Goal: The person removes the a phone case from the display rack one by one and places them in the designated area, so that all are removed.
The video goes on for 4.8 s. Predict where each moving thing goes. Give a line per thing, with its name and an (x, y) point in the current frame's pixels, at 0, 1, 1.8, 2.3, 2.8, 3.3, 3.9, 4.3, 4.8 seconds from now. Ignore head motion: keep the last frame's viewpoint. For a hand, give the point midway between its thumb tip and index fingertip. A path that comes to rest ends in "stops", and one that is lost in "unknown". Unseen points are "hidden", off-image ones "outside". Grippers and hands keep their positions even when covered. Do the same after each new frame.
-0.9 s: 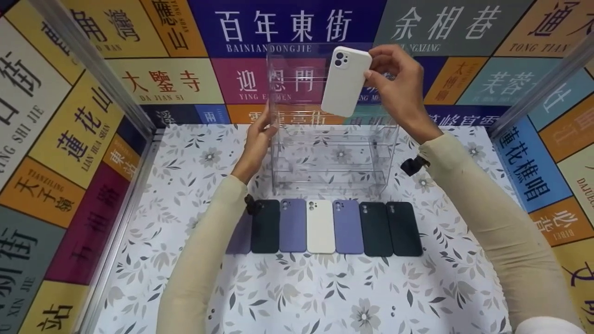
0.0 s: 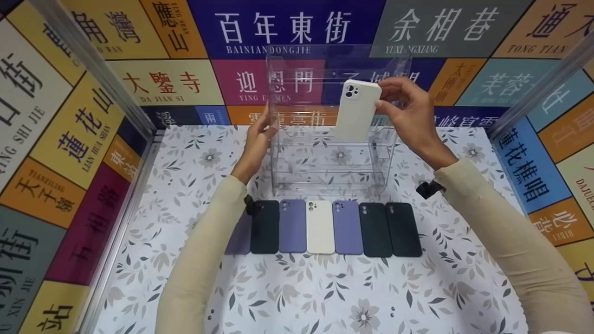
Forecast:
white phone case: (357, 110) (382, 127) (402, 142) (410, 155) (416, 166) (422, 178) (430, 187) (436, 197) (438, 210)
right hand: (381, 90) (406, 109) (429, 123) (435, 135) (440, 145) (446, 156) (454, 167) (459, 176) (460, 186)

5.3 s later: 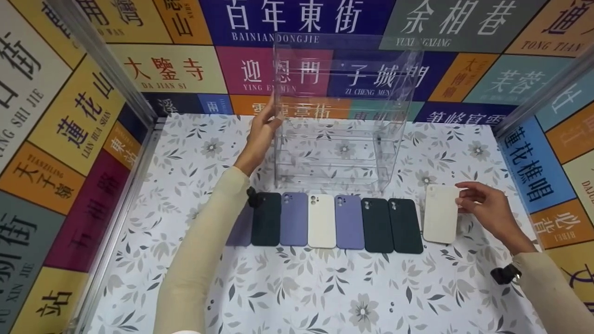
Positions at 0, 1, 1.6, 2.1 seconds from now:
white phone case: (441, 213) (435, 221) stops
right hand: (461, 189) (451, 195) (446, 198) (447, 200)

